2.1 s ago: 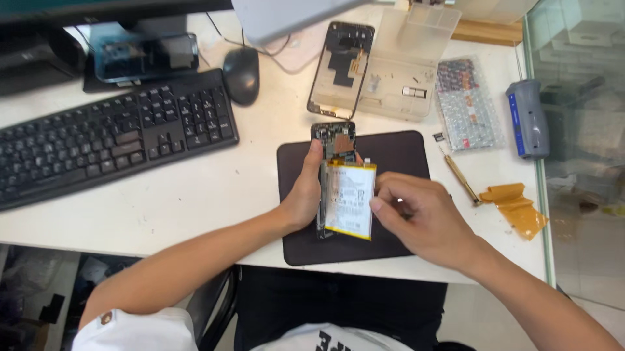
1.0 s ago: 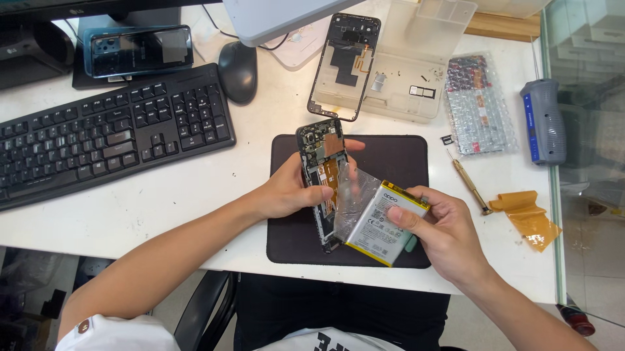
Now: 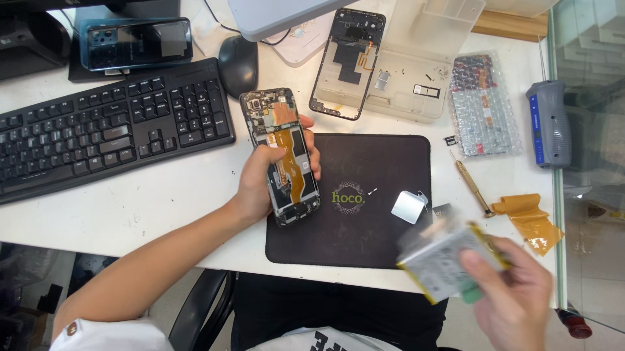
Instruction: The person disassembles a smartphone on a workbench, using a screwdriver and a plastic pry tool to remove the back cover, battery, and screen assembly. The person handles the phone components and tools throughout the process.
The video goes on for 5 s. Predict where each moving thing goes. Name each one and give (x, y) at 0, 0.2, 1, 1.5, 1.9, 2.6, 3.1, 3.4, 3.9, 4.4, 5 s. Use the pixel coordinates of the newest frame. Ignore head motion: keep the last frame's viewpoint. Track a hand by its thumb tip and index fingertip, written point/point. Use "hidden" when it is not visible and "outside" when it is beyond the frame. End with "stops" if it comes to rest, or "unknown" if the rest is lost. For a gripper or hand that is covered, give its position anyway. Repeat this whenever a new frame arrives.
opened smartphone with black screen: (281, 156) (307, 174) (216, 264) (249, 256) (285, 243) (301, 239) (302, 244) (300, 243) (303, 245) (324, 226) (360, 241)
silver and yellow OPPO battery: (449, 263) (501, 262) (213, 108) (198, 112) stops
tiny metal phone part: (372, 191) (372, 191) (372, 191) (372, 191) (372, 191) (403, 141) (404, 126) (401, 69) (428, 71) (422, 79) (422, 79)
left hand: (288, 153)/(315, 125) (300, 148)/(344, 142) (176, 234)/(242, 227) (223, 221)/(280, 228) (264, 207)/(314, 225) (285, 204)/(329, 223) (288, 209)/(326, 231) (286, 209)/(325, 226) (288, 208)/(325, 230) (305, 193)/(347, 210) (332, 205)/(377, 209)
right hand: (476, 261)/(470, 242) (525, 257)/(524, 239) (207, 92)/(221, 88) (260, 115)/(257, 89) (378, 200)/(373, 187) (410, 143)/(405, 147) (410, 128)/(407, 128) (406, 70)/(408, 68) (431, 72)/(436, 70) (460, 105)/(457, 96) (366, 226)/(373, 217)

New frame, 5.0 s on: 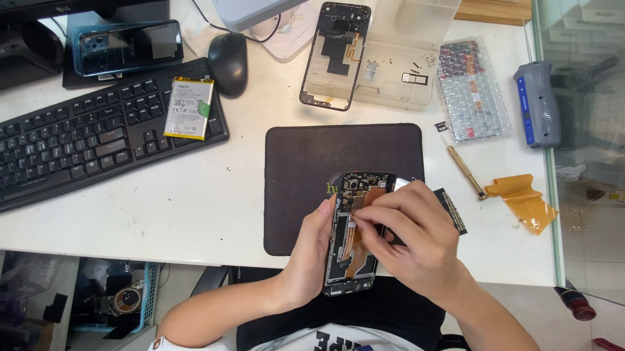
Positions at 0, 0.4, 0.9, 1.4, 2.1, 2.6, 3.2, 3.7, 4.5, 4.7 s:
opened smartphone with black screen: (355, 234) (352, 233) (349, 233) (349, 234) (336, 207) (337, 221) (346, 229) (344, 221) (342, 215) (343, 215)
thin square metal pry tool: (401, 183) (401, 183) (401, 183) (401, 183) (401, 183) (401, 183) (401, 183) (402, 193) (369, 219) (366, 218)
left hand: (326, 199)/(371, 202) (323, 200)/(366, 199) (324, 198)/(364, 199) (324, 197)/(363, 197) (319, 201)/(334, 167) (327, 225)/(308, 176) (328, 241)/(347, 223) (337, 238)/(341, 213) (337, 240)/(324, 200) (338, 241)/(332, 205)
right hand: (361, 219)/(366, 209) (353, 212)/(357, 202) (351, 215)/(355, 206) (353, 217)/(356, 210) (338, 277)/(371, 198) (372, 240)/(355, 221) (446, 205)/(446, 183) (417, 208)/(419, 183) (366, 217)/(370, 209) (361, 217)/(366, 209)

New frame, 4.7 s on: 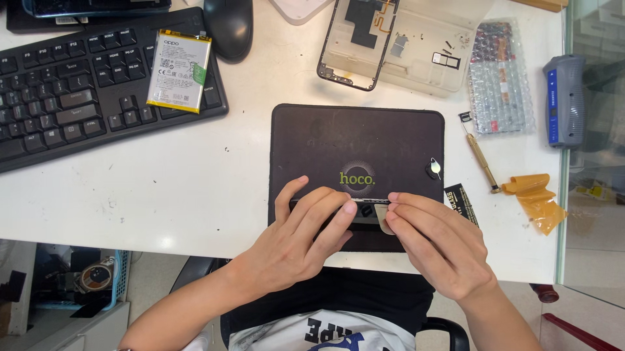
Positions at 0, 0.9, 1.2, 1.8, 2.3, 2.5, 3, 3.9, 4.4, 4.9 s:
opened smartphone with black screen: (359, 212) (359, 214) (361, 216) (359, 216) (359, 219) (359, 220) (353, 223) (353, 222) (355, 226) (358, 231)
thin square metal pry tool: (386, 217) (384, 219) (376, 225) (374, 224) (373, 219) (372, 234) (370, 217) (367, 215) (373, 219) (455, 208)
left hand: (347, 236)/(352, 202) (340, 231)/(355, 203) (335, 231)/(355, 206) (326, 234)/(354, 208) (327, 234)/(350, 215) (329, 235)/(353, 217) (343, 239)/(331, 203) (337, 238)/(349, 224) (341, 240)/(346, 229) (330, 239)/(345, 228)
right hand: (380, 215)/(391, 210) (385, 222)/(391, 213) (372, 224)/(381, 216) (372, 221)/(377, 209) (374, 225)/(379, 212) (365, 224)/(372, 215) (366, 223)/(370, 213) (362, 225)/(361, 215) (360, 229)/(360, 217) (431, 207)/(438, 200)

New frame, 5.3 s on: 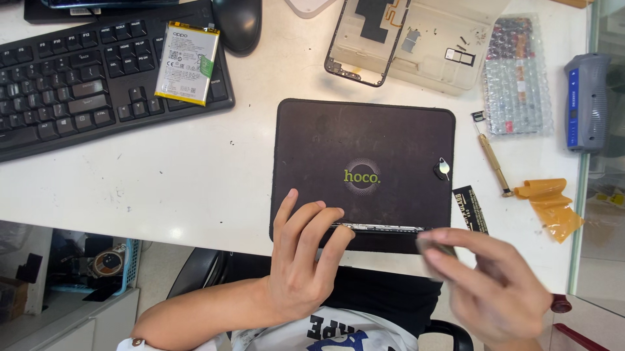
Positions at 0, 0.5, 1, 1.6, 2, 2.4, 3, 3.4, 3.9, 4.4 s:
thin square metal pry tool: (436, 256) (378, 261) (374, 258) (370, 251) (372, 245) (375, 244) (432, 238) (509, 186) (500, 190) (500, 190)
black plastic pry card with gold print: (470, 210) (470, 210) (470, 210) (470, 210) (470, 210) (470, 210) (470, 210) (470, 210) (473, 257) (393, 271)
left hand: (340, 236)/(346, 227) (344, 239)/(346, 235) (345, 240)/(345, 236) (345, 237)/(343, 229) (341, 231)/(334, 230) (342, 233)/(333, 228) (335, 228)/(333, 232) (338, 230)/(332, 233) (343, 233)/(336, 233) (343, 230)/(337, 231)
right hand: (432, 255)/(432, 248) (372, 263)/(378, 252) (374, 258)/(374, 251) (373, 253)/(373, 237) (380, 245)/(381, 230) (380, 242)/(382, 227) (436, 221)/(438, 207) (504, 190)/(528, 167) (461, 298)/(479, 269) (417, 276)/(417, 255)

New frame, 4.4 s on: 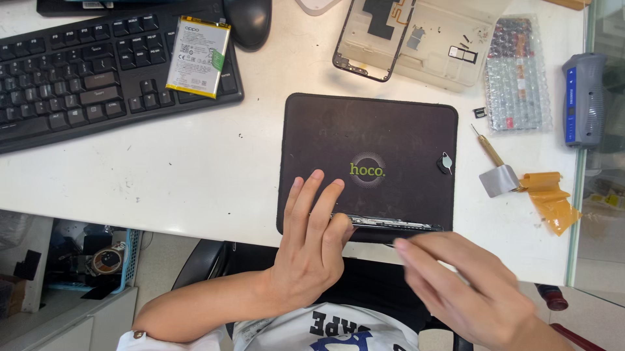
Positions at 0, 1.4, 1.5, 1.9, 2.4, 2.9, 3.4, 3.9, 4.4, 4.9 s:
opened smartphone with black screen: (367, 224) (348, 209) (347, 208) (337, 252) (352, 241) (349, 264) (353, 275) (354, 283) stops
black plastic pry card with gold print: (398, 245) (339, 225) (351, 231) (393, 267) (420, 252) (427, 255) (414, 277) (405, 274) (426, 265) (402, 270)
left hand: (346, 219)/(341, 219) (339, 221)/(314, 175) (337, 217)/(321, 184) (286, 218)/(380, 183) (306, 185)/(390, 213) (308, 204)/(384, 237) (315, 226)/(386, 265) (321, 243)/(384, 283) (331, 228)/(386, 278) (334, 231)/(384, 283)
right hand: (418, 264)/(418, 243) (371, 222)/(361, 194) (379, 221)/(372, 193) (390, 239)/(396, 222) (397, 225)/(399, 220) (416, 236)/(410, 215) (435, 257)/(418, 247) (430, 272)/(404, 252) (424, 262)/(405, 229) (409, 256)/(409, 247)

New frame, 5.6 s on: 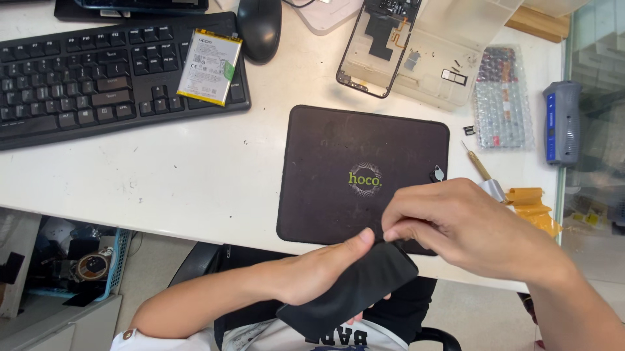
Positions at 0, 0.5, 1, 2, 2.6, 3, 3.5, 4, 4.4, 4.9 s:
opened smartphone with black screen: (350, 290) (345, 281) (353, 246) (358, 242) (366, 234) (342, 212) (359, 187) (387, 184) (358, 176) (324, 187)
black plastic pry card with gold print: (398, 243) (414, 244) (429, 245) hidden (366, 196) (393, 183) (434, 164) (438, 156) (429, 193) hidden
left hand: (363, 222)/(381, 292) (372, 203)/(385, 272) (342, 203)/(354, 237) (323, 181)/(370, 206) (341, 207)/(339, 230) (290, 178)/(314, 190) (330, 195)/(314, 146) (376, 211)/(352, 152) (375, 199)/(333, 141) (343, 207)/(292, 149)
right hand: (388, 234)/(390, 231) (388, 241)/(394, 238) (419, 237)/(430, 231) (332, 221)/(338, 213) (357, 207)/(362, 196) (384, 175)/(390, 176) (436, 150)/(431, 148) (433, 161)/(440, 148) (416, 196)/(431, 182) (354, 227)/(365, 224)

